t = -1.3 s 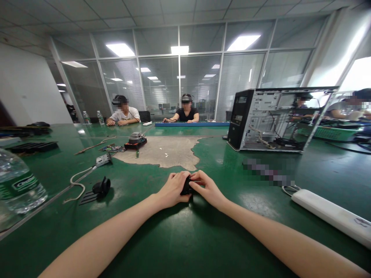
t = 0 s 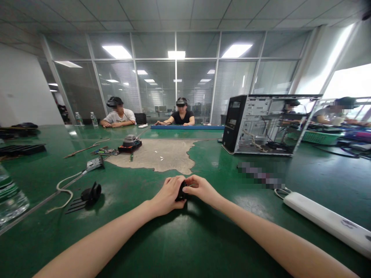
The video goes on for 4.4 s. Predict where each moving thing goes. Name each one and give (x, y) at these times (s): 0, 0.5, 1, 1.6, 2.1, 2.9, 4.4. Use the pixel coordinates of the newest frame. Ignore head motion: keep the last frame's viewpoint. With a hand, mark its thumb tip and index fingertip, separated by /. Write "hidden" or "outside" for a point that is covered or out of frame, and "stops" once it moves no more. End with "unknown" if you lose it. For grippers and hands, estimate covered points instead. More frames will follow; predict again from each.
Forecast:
right hand: (184, 191)/(186, 184) (184, 191)/(186, 187) (187, 193)/(189, 189) (188, 193)/(190, 189) (188, 195)/(191, 192) (188, 194)/(190, 188) (189, 197)/(192, 191)

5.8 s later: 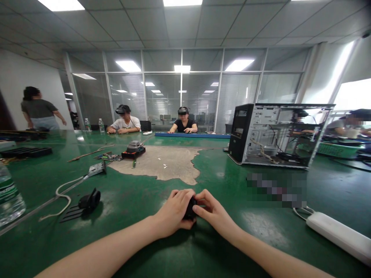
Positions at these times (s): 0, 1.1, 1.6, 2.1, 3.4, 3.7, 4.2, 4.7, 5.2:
right hand: (193, 208)/(198, 204) (194, 207)/(198, 201) (195, 206)/(198, 202) (194, 205)/(197, 202) (194, 212)/(196, 204) (195, 206)/(197, 202) (195, 213)/(196, 207) stops

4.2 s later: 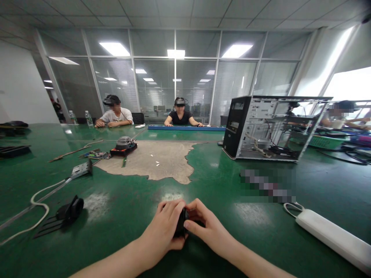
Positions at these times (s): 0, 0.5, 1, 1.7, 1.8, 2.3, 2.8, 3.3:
black plastic slotted bracket with round knob: (180, 222) (181, 217) (181, 219) (182, 218) (182, 217) (183, 213) (184, 214) (185, 216)
right hand: (185, 224)/(186, 216) (185, 225)/(187, 211) (186, 226)/(187, 211) (185, 225)/(186, 209) (185, 224)/(187, 208) (183, 221)/(186, 206) (189, 219)/(188, 206) (188, 224)/(189, 210)

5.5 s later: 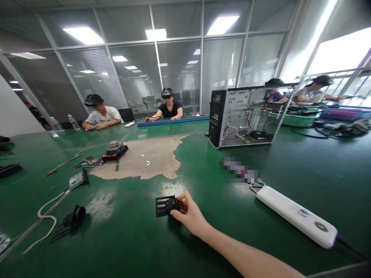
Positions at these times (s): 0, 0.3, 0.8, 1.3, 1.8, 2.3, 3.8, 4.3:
right hand: (172, 212)/(179, 202) (173, 215)/(180, 206) (169, 216)/(178, 206) (169, 216)/(177, 206) (170, 214)/(177, 203) (173, 210)/(176, 199) (172, 205)/(175, 199) (172, 205)/(174, 196)

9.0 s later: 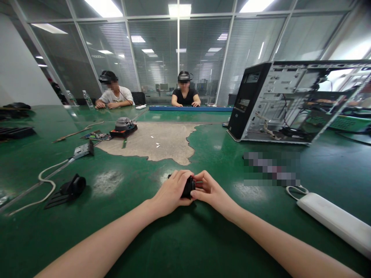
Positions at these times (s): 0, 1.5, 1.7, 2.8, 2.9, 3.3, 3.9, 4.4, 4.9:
right hand: (191, 192)/(196, 183) (191, 184)/(194, 182) (192, 188)/(195, 182) stops

